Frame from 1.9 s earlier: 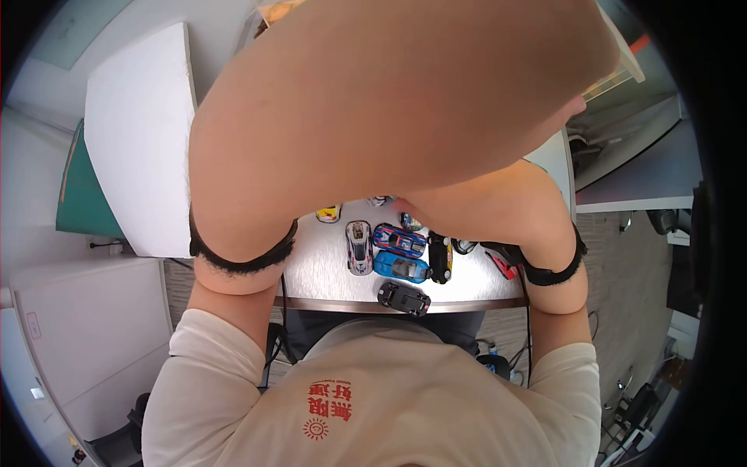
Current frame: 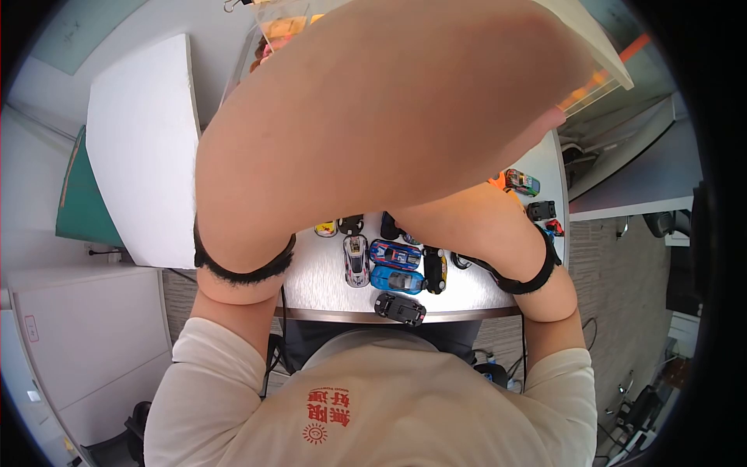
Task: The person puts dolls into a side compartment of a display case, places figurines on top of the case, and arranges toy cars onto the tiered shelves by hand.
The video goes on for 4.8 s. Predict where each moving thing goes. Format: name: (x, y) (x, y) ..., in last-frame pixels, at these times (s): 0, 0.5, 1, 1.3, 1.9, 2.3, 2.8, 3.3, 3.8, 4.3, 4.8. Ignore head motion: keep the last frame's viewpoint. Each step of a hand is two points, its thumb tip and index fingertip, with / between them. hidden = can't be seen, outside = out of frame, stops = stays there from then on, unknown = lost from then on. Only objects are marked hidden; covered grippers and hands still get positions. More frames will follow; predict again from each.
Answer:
dark blue toy car with white hood emblem: (390, 225) (429, 176) (485, 101) (471, 43) (457, 49) (455, 47) (461, 48) (414, 16) (415, 12) hidden hidden
right hand: (404, 201)/(391, 193) (412, 195)/(399, 178) (468, 124)/(454, 103) (478, 71)/(456, 30) (479, 85)/(458, 34) (468, 104)/(463, 32) (464, 101)/(459, 31) (493, 108)/(490, 45) (572, 155)/(565, 81) (575, 158)/(569, 84) (567, 156)/(566, 90)

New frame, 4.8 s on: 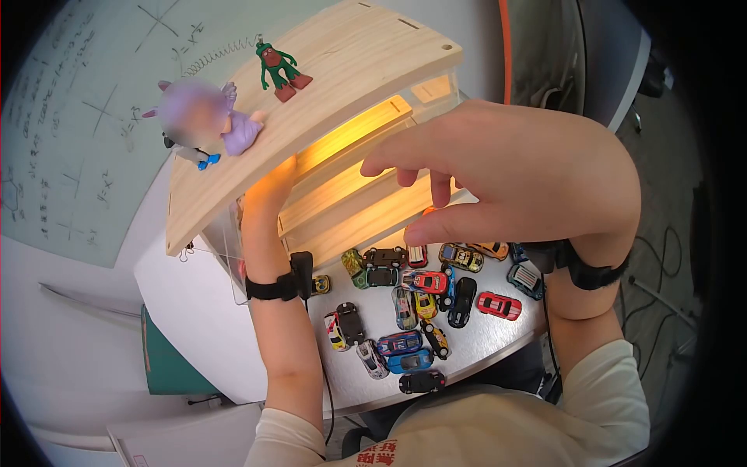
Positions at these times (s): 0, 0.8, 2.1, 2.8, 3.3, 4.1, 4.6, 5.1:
blue and red toy race car: (399, 343) (399, 343) (410, 339) (368, 277) (371, 201) (364, 193) (335, 176) hidden
left hand: (287, 144)/(280, 157) (383, 247)/(385, 202) (388, 357)/(397, 331) (348, 304)/(355, 267) (352, 242)/(343, 185) (363, 238)/(342, 177) (338, 197)/(324, 185) (312, 130)/(283, 108)
right hand: (422, 225)/(389, 160) (402, 303)/(366, 247) unknown

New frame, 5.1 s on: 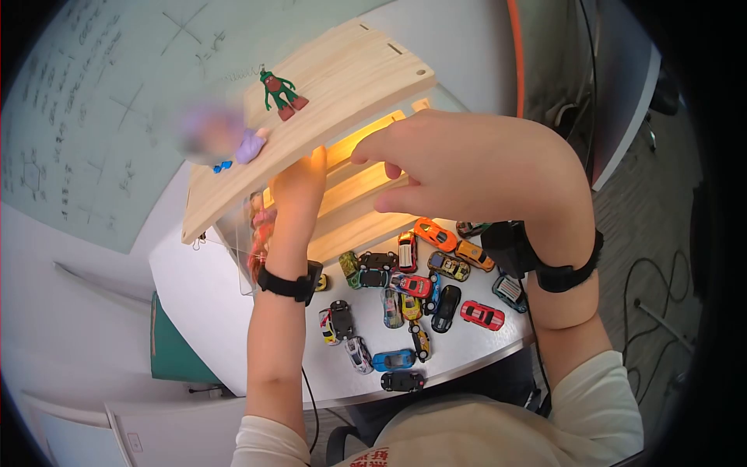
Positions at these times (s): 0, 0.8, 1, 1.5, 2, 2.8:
left hand: (318, 140)/(293, 119) (329, 144)/(292, 110) (328, 140)/(288, 105) (390, 279)/(390, 244) (390, 384)/(402, 351) (398, 357)/(402, 347)
right hand: (390, 189)/(370, 146) (391, 193)/(376, 150) (391, 196)/(376, 153) (406, 191)/(400, 155) (406, 224)/(390, 167) (397, 208)/(388, 166)

